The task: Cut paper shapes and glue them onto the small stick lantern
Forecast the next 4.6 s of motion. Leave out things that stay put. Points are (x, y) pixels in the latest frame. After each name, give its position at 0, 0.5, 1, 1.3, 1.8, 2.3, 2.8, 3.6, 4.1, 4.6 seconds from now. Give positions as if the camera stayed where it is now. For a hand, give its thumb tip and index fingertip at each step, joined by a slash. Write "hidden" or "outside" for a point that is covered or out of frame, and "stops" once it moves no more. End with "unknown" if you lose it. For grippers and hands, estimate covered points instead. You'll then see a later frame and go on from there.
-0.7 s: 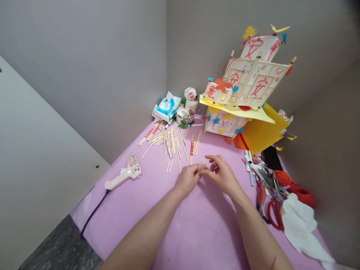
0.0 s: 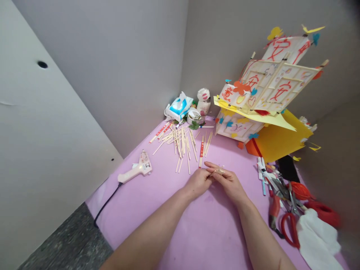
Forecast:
bundle of short wooden sticks: (217, 171) (217, 172) (213, 168) (207, 165) (209, 165) (209, 165) (207, 164) (202, 161) (214, 170) (215, 170)
thin wooden stick: hidden hidden hidden hidden hidden hidden hidden (213, 148) (217, 172) (219, 171)
left hand: (216, 177)/(223, 175) (216, 177)/(220, 178) (212, 170)/(218, 170) (205, 166)/(211, 164) (206, 168)/(211, 165) (207, 166)/(211, 165) (206, 165)/(211, 164) (206, 163)/(208, 162) (215, 175)/(217, 175) (217, 177)/(219, 175)
right hand: (214, 173)/(207, 170) (218, 173)/(209, 164) (187, 134)/(183, 131) (169, 140)/(165, 135) (178, 135)/(181, 141) (185, 132)/(188, 138) (175, 132)/(176, 134) (212, 142)/(212, 139) (220, 170)/(217, 169) (222, 173)/(221, 167)

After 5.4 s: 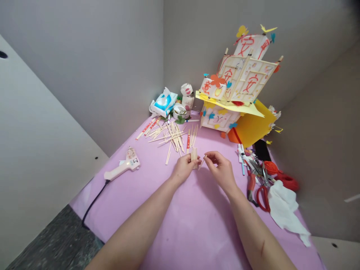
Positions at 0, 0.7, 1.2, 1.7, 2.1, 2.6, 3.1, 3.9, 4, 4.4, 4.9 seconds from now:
bundle of short wooden sticks: (194, 157) (197, 166) (197, 169) (199, 168) (212, 160) (209, 158) (205, 155) stops
pair of short wooden sticks: hidden hidden hidden hidden (191, 160) (197, 161) (200, 160) stops
thin wooden stick: (201, 161) (201, 166) (199, 167) (203, 169) hidden hidden hidden hidden hidden hidden hidden
left hand: (199, 160)/(200, 158) (204, 167)/(205, 167) (205, 169)/(205, 170) (204, 167)/(208, 168) (197, 155)/(199, 157) (205, 162)/(208, 167) (199, 164)/(203, 163) stops
right hand: (205, 158)/(204, 157) (203, 157)/(202, 157) (200, 157)/(201, 152) (202, 155)/(201, 160) (209, 148)/(211, 153) (200, 159)/(198, 160) (203, 159)/(201, 159) (202, 161)/(200, 162) (201, 161)/(200, 162) (197, 140)/(196, 138) (160, 130)/(157, 133)

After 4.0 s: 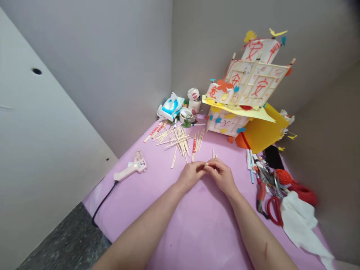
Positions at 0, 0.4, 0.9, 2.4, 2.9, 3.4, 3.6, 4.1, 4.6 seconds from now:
right hand: (207, 167)/(206, 168) (203, 145)/(202, 142) (167, 134)/(164, 136) unknown

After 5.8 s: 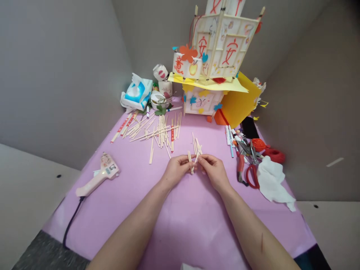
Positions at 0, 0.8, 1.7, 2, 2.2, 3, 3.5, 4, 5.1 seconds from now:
left hand: (197, 164)/(198, 156) (198, 166)/(201, 159) (199, 167)/(201, 161) (201, 166)/(200, 158) (199, 165)/(197, 159) (197, 165)/(198, 166) (201, 165)/(199, 164) (198, 165)/(199, 166) (200, 168)/(202, 169)
right hand: (198, 159)/(196, 160) (198, 161)/(197, 164) (199, 163)/(197, 163) (201, 161)/(199, 163) (203, 158)/(202, 165) (199, 163)/(197, 164) (201, 160)/(198, 161) (199, 164)/(200, 164) (201, 163)/(200, 163)

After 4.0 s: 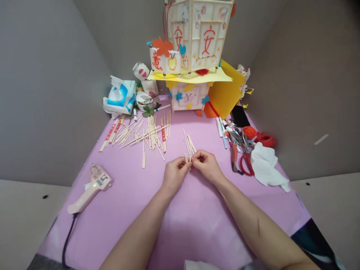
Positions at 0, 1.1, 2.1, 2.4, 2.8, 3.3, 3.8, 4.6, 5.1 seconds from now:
left hand: (191, 163)/(192, 164) (193, 166)/(196, 166) (194, 165)/(195, 166) (193, 164)/(193, 163) (194, 165)/(194, 165) (194, 165)/(194, 165) (194, 166)/(196, 166) (194, 167)/(197, 167) (195, 168)/(197, 170)
right hand: (192, 161)/(193, 162) (194, 160)/(193, 161) (193, 159)/(196, 162) (193, 157)/(192, 160) (195, 160)/(197, 160) (197, 153)/(196, 158) (196, 156)/(194, 157) stops

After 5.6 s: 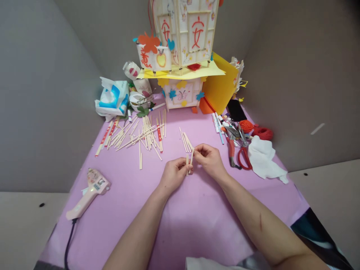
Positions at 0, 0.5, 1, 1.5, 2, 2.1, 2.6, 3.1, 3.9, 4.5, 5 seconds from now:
pair of short wooden sticks: (187, 164) (187, 163) (187, 163) (187, 163) (188, 164) (187, 164) (181, 160) (176, 157) (179, 158) (174, 156) (175, 156)
thin wooden stick: (191, 159) (191, 158) (192, 158) (192, 157) (194, 159) (192, 157) (183, 154) (177, 149) (181, 156) (173, 150) (173, 150)
left hand: (192, 166)/(194, 169) (191, 166)/(193, 168) (191, 167)/(194, 170) (191, 166)/(193, 170) (192, 167)/(194, 170) (191, 165)/(193, 166) (187, 159)/(186, 159) (183, 155)/(181, 155) (186, 158)/(184, 157) (179, 154)/(178, 155) (178, 154)/(178, 153)
right hand: (194, 152)/(194, 154) (195, 149)/(193, 152) (196, 151)/(196, 153) (196, 149)/(194, 152) (197, 151)/(196, 153) (197, 150)/(197, 151) (193, 153)/(193, 154) (186, 158)/(186, 158) (188, 164)/(189, 167) (191, 157)/(193, 161) (188, 155)/(186, 157)

